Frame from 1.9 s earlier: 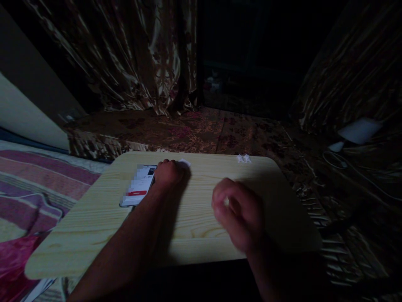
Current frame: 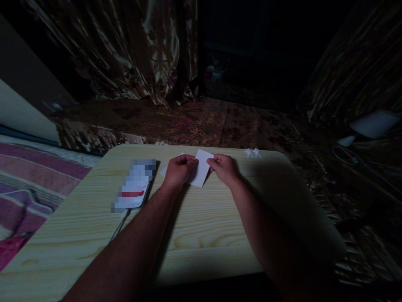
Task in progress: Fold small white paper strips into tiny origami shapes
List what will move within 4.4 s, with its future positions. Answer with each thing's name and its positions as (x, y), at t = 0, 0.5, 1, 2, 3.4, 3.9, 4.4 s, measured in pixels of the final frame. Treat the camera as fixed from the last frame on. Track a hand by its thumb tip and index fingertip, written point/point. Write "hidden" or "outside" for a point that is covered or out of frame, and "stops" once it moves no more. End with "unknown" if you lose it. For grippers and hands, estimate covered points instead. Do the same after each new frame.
white paper strip: (201, 169) (202, 170) (203, 168) (205, 155) (208, 163) (211, 158) (206, 164)
white paper strip: (201, 169) (202, 170) (202, 169) (204, 155) (196, 161) (195, 160) (183, 157)
left hand: (199, 161)/(197, 161) (201, 164)/(197, 166) (202, 162)/(198, 164) (205, 162)/(201, 162) (198, 158)/(196, 156) (204, 164)/(199, 157) (187, 153)/(188, 154)

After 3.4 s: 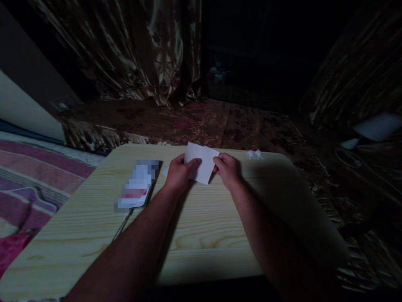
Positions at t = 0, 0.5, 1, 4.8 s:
white paper strip: (198, 162) (198, 161) (186, 158) (174, 163)
left hand: (200, 159)/(198, 157) (206, 165)/(202, 158) (189, 154)/(190, 155) (210, 156)/(208, 147)

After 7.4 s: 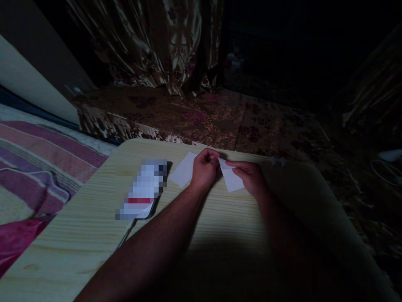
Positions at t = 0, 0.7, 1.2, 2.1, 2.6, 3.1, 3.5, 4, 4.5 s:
white paper strip: (231, 176) (231, 171) (230, 167) (232, 163) (232, 164) stops
left hand: (220, 159)/(219, 156) (226, 157)/(223, 160) (227, 159)/(225, 162) (234, 164)/(232, 157) (233, 163)/(231, 158) stops
right hand: (233, 169)/(227, 163) (235, 164)/(230, 156) (237, 161)/(233, 153) (236, 161)/(235, 160) (236, 162)/(236, 159) (236, 162)/(236, 158) (236, 161)/(237, 157) (236, 162)/(237, 159) (236, 162)/(237, 165)

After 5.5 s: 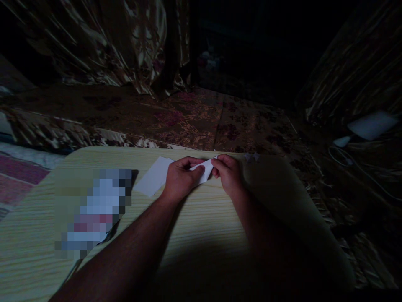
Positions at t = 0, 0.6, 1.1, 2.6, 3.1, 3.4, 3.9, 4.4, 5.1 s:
white paper strip: (205, 169) (207, 170) (206, 169) (203, 170) (202, 170) (203, 170) (201, 169) (198, 168) (196, 168)
left hand: (204, 167)/(203, 163) (205, 168)/(204, 163) (205, 166)/(202, 161) (202, 167)/(201, 163) (202, 167)/(200, 163) (202, 166)/(199, 163) (199, 165)/(197, 161) (197, 163)/(194, 159) (195, 163)/(192, 159)
right hand: (212, 159)/(215, 164) (216, 157)/(215, 162) (211, 160)/(213, 164) (212, 158)/(211, 160) (209, 161)/(211, 167) (206, 165)/(210, 172) (203, 165)/(208, 172) (200, 168)/(204, 174) (199, 169)/(204, 178)

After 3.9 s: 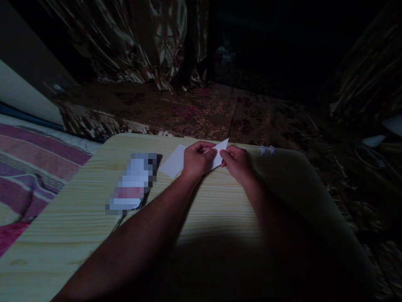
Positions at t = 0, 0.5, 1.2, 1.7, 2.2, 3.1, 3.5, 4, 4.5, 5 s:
white paper strip: (218, 154) (216, 153) (213, 153) (213, 151) (215, 152) (212, 164) (209, 163) (215, 167) (209, 160) (219, 157)
left hand: (217, 150)/(215, 147) (215, 148)/(212, 146) (213, 148)/(210, 145) (212, 146)/(206, 144) (214, 148)/(207, 146) (214, 150)/(213, 149) (203, 142)/(202, 142) (220, 154)/(216, 155) (210, 144)/(207, 148) (220, 152)/(218, 147)
right hand: (220, 150)/(224, 158) (218, 153)/(220, 160) (216, 154)/(220, 163) (218, 155)/(219, 158) (220, 153)/(221, 157) (218, 159)/(219, 163) (218, 162)/(219, 165) (220, 157)/(221, 159) (225, 158)/(224, 160) (224, 151)/(226, 152)

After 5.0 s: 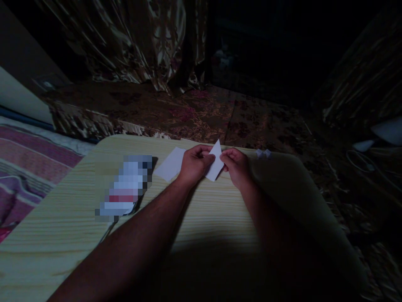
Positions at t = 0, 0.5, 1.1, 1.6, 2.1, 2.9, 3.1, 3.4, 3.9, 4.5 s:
white paper strip: (215, 161) (216, 165) (214, 166) (214, 169) (214, 160) (217, 164) stops

